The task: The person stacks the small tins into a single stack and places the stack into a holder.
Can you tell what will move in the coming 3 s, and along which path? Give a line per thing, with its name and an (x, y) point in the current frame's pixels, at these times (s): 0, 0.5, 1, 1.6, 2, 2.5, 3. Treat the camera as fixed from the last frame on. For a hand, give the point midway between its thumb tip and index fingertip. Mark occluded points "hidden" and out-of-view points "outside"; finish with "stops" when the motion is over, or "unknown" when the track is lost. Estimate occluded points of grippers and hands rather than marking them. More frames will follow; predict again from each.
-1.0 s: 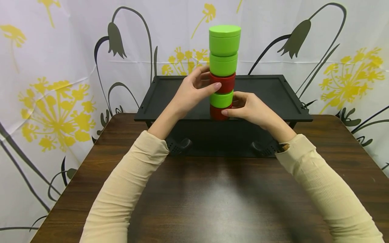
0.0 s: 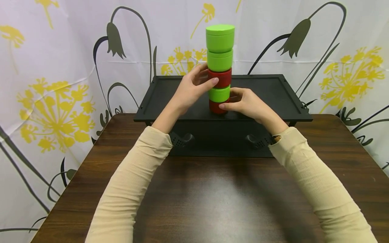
left hand: (208, 73) (208, 73) (208, 74) (208, 75) (208, 75) (200, 73) (179, 79)
right hand: (213, 100) (213, 100) (213, 100) (213, 100) (213, 100) (219, 93) (245, 87)

